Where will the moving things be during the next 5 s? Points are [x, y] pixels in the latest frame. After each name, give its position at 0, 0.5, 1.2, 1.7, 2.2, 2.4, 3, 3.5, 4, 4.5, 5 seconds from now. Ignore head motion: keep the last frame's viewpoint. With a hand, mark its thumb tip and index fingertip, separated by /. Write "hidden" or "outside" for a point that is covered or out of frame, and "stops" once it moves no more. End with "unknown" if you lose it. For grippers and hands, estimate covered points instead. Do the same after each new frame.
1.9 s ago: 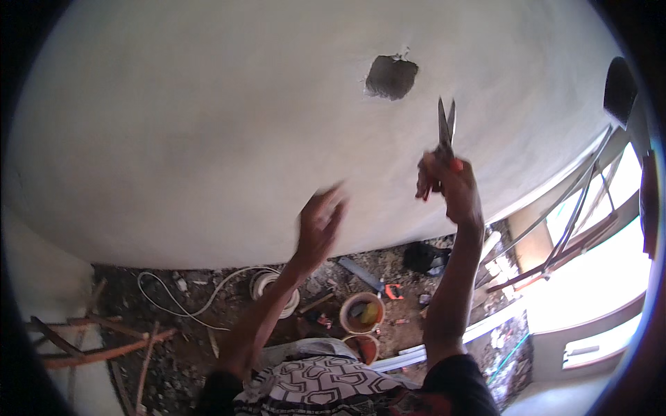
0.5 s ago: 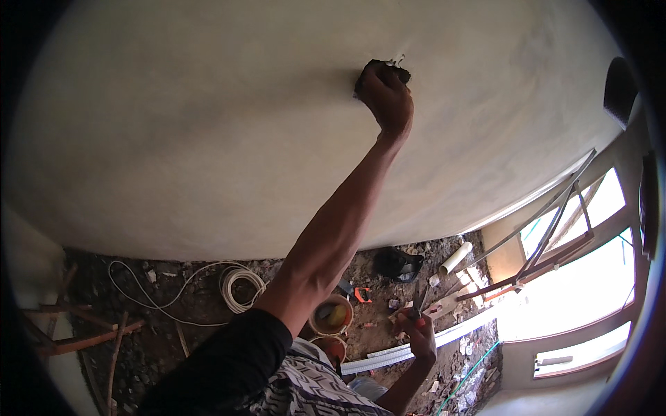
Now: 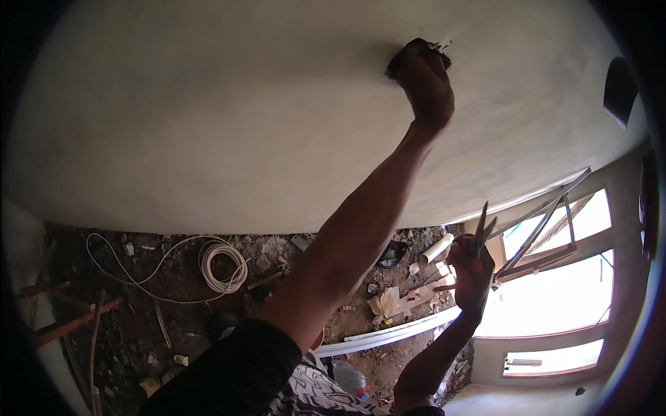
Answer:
red-handled metal snips: [477, 244] [493, 255] [467, 93] [471, 81] [474, 80] [476, 80] [467, 82] [465, 80] [469, 131] [459, 89] [460, 84]
left hand: [434, 52]/[433, 56] [421, 45]/[418, 40] [245, 312]/[242, 309] [223, 304]/[221, 302] [227, 310]/[225, 308] [228, 308]/[226, 306] [220, 316]/[219, 314] [223, 314]/[222, 312] [215, 316]/[215, 316] [204, 308]/[202, 307] [210, 315]/[209, 315]
right hand: [452, 247]/[455, 245] [470, 254]/[471, 254] [455, 98]/[472, 116] [463, 90]/[479, 108] [463, 85]/[483, 108] [464, 85]/[485, 107] [454, 85]/[473, 105] [454, 78]/[471, 98] [458, 134]/[472, 153] [456, 97]/[473, 117] [456, 89]/[478, 111]

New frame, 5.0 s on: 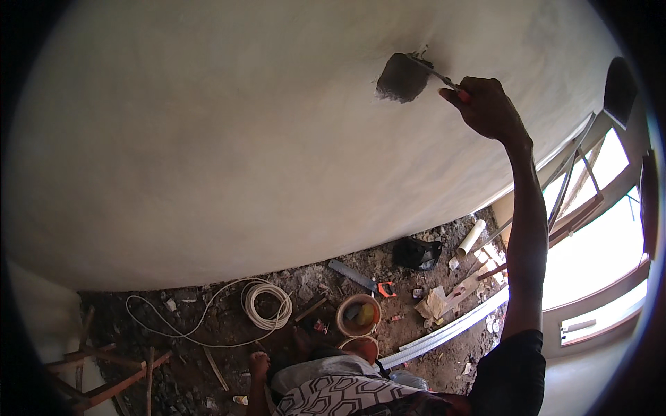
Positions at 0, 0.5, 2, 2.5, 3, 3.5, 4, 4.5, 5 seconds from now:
red-handled metal snips: [448, 82] [450, 84] [454, 83] [457, 86] [451, 82] [452, 85] [463, 122] [340, 316] [327, 319]
left hand: [263, 354]/[263, 354] [260, 357]/[260, 356] [267, 361]/[265, 360] [261, 356]/[262, 357] [258, 365]/[259, 365] [256, 363]/[257, 364] [252, 356]/[254, 358] [279, 341]/[274, 338] [281, 349]/[278, 349]
right hand: [446, 90]/[472, 104] [444, 93]/[465, 108] [445, 89]/[468, 101] [446, 91]/[471, 107] [439, 86]/[469, 104] [441, 88]/[467, 108] [462, 136]/[489, 149] [323, 328]/[324, 334] [314, 328]/[317, 333]

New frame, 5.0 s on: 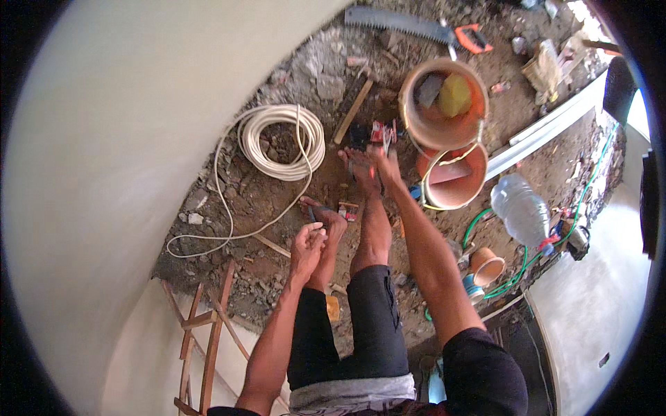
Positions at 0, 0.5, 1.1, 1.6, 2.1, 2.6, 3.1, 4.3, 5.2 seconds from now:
black electrical box: [360, 135] [357, 137] [297, 281] hidden hidden hidden hidden hidden hidden
left hand: [325, 233]/[322, 228] [324, 254]/[323, 252] [288, 342]/[251, 277] unknown
right hand: [372, 150]/[380, 151] [363, 129]/[370, 137] [327, 276]/[337, 236] unknown

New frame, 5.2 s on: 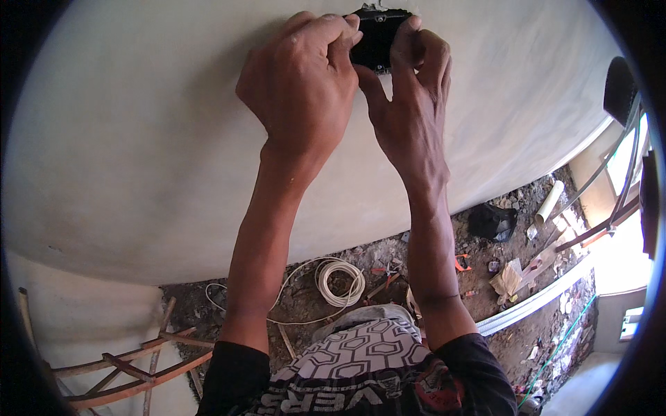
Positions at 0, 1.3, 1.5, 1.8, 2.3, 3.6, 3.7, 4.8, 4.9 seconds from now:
red-handled metal snips: [384, 271] [384, 271] [384, 271] [384, 271] [384, 271] [404, 275] [374, 279] [443, 117] [439, 72]
black electrical box: [377, 40] [371, 38] [370, 38] [372, 39] [384, 60] [320, 365] [320, 346] [350, 310] [333, 313]
left hand: [353, 33]/[346, 30] [351, 30]/outside [353, 34]/[332, 11] [356, 38]/[351, 23] [373, 65]/[356, 18] [315, 369]/[315, 362] [318, 345]/[318, 337] [338, 310]/[343, 295] [331, 309]/[334, 294]
right hand: [353, 78]/[412, 21] [348, 71]/[412, 25] [347, 70]/[412, 22] [343, 75]/[413, 24] [356, 86]/[446, 43] [388, 285]/[389, 288] [372, 288]/[371, 293] [429, 123]/[455, 113] [442, 94]/[471, 93]

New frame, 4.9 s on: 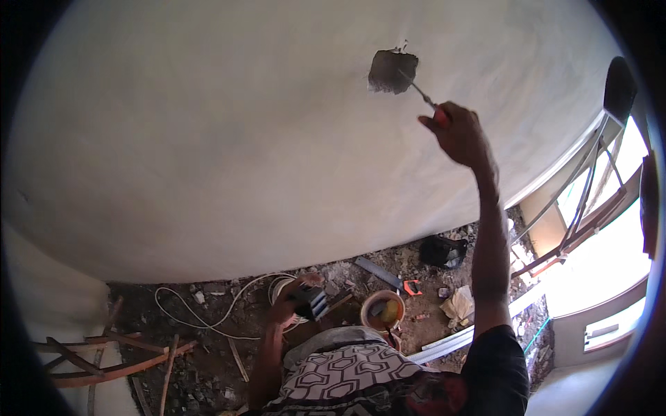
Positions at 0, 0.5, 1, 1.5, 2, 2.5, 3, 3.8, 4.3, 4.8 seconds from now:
red-handled metal snips: [429, 101] [443, 81] [449, 76] [445, 75] [445, 71] [444, 72] [441, 77] [442, 77] [443, 74] [442, 70]
black electrical box: [309, 302] [280, 317] [287, 321] [287, 323] [287, 327] [286, 328] stops
left hand: [307, 297]/[312, 283] [278, 323]/[277, 313] [282, 318]/[282, 308] [283, 322]/[280, 310] [284, 326]/[279, 315] [283, 329]/[281, 321] [280, 326]/[276, 317] [282, 333]/[278, 324] [279, 325]/[273, 318] [282, 329]/[277, 322]
right hand: [429, 115]/[447, 118] [444, 93]/[467, 103] [447, 90]/[472, 98] [445, 88]/[467, 98] [447, 81]/[464, 90] [445, 84]/[463, 93] [438, 88]/[454, 98] [439, 87]/[454, 98] [440, 83]/[462, 98] [439, 77]/[461, 88]

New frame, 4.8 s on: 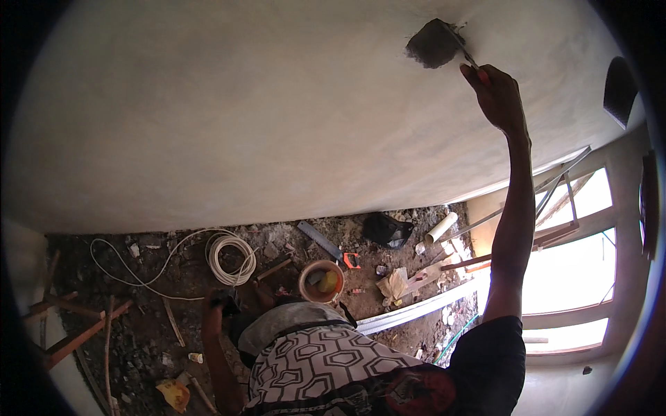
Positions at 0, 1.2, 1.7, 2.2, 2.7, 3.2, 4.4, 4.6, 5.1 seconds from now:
red-handled metal snips: [470, 60] [456, 69] [471, 66] [473, 60] [474, 56] [476, 56] [477, 68] [475, 69] [466, 59]
black electrical box: [228, 304] [226, 304] [228, 303] [230, 304] [231, 306] [232, 305] [223, 298] [214, 295] [208, 297]
left hand: [224, 299]/[218, 290] [223, 302]/[216, 291] [226, 298]/[221, 288] [229, 302]/[219, 289] [230, 302]/[222, 291] [232, 302]/[223, 291] [222, 293]/[222, 284] [215, 288]/[216, 281] [207, 290]/[209, 281]
right hand: [464, 66]/[478, 84] [458, 82]/[459, 93] [471, 77]/[483, 96] [467, 67]/[485, 91] [468, 62]/[483, 84] [475, 67]/[481, 77] [477, 79]/[491, 95] [476, 82]/[490, 96] [463, 67]/[470, 83]

